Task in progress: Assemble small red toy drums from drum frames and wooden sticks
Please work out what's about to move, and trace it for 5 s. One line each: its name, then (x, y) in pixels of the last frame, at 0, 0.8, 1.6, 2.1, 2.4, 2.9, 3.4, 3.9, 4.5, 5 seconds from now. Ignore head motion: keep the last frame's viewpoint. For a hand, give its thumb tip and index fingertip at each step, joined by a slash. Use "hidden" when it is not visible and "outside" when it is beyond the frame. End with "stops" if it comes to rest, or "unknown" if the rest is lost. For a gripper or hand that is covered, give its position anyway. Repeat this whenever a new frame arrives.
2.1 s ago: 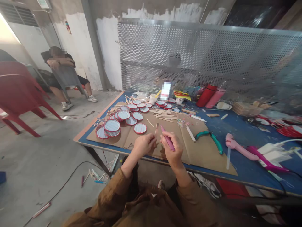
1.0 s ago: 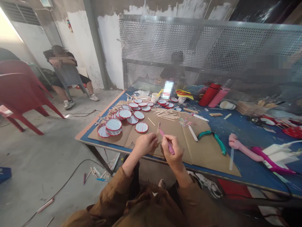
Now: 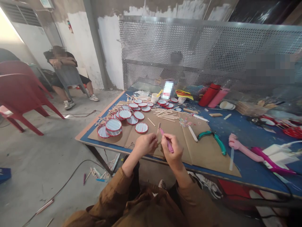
pink pen-shaped tool: (167, 141) (167, 141) (183, 108) (186, 108) (186, 113) (185, 127) (169, 141) (170, 142) (168, 141) (170, 141)
right hand: (165, 139)/(163, 136) (165, 139)/(163, 137) (179, 104)/(179, 108) (185, 105)/(184, 107) unknown

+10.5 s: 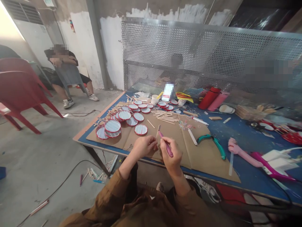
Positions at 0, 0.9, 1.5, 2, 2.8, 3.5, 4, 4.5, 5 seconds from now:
pink pen-shaped tool: (166, 144) (170, 146) (183, 137) (186, 144) stops
white pen-shaped tool: (193, 137) (193, 137) (193, 137) (196, 135) (180, 148) (166, 148) (164, 147) (164, 147) (168, 149)
right hand: (163, 141)/(162, 138) (166, 142)/(165, 140) (185, 142)/(179, 138) (192, 133)/(191, 130) (172, 139)/(173, 138) (164, 142)/(163, 141) (162, 142)/(162, 141) (161, 142)/(162, 140) (166, 141)/(166, 142)

